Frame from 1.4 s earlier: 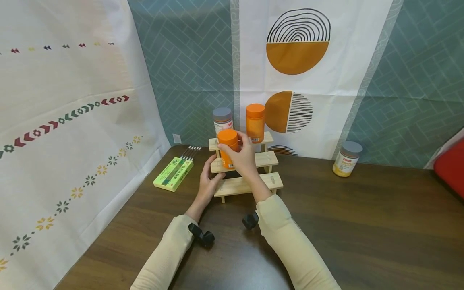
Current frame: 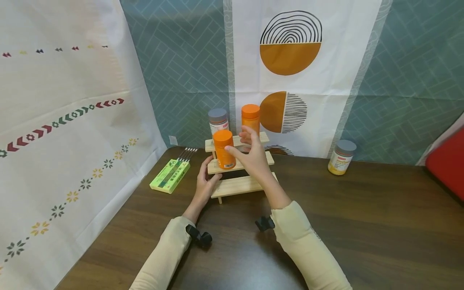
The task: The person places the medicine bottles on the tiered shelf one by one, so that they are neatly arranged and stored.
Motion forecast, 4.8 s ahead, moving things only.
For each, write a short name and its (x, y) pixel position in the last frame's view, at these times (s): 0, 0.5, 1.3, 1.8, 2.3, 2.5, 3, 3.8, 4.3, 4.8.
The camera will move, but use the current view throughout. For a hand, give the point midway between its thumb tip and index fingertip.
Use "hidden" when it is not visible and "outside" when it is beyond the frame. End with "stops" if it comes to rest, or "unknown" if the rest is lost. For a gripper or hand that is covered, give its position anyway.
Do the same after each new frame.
right hand: (232, 136) (238, 140) (259, 142) (279, 140) (302, 137) (316, 132) (340, 128) (351, 138) (347, 144) (345, 144)

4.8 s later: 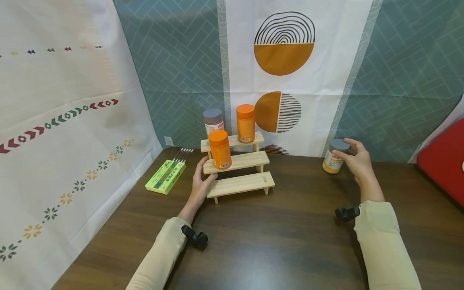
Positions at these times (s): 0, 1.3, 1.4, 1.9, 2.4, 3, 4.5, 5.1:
gray-lidded yellow medicine bottle: (336, 156) (335, 156) (335, 156) (335, 155) (330, 150) (320, 145) (262, 141) (251, 144)

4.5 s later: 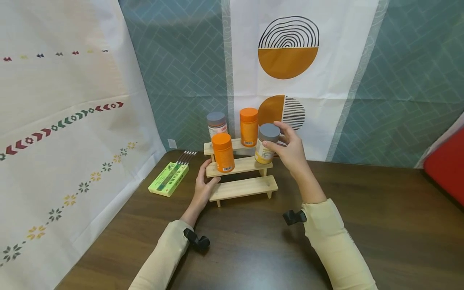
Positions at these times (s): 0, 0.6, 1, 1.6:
gray-lidded yellow medicine bottle: (266, 144) (255, 147) stops
right hand: (268, 131) (256, 135) (253, 137) (251, 136)

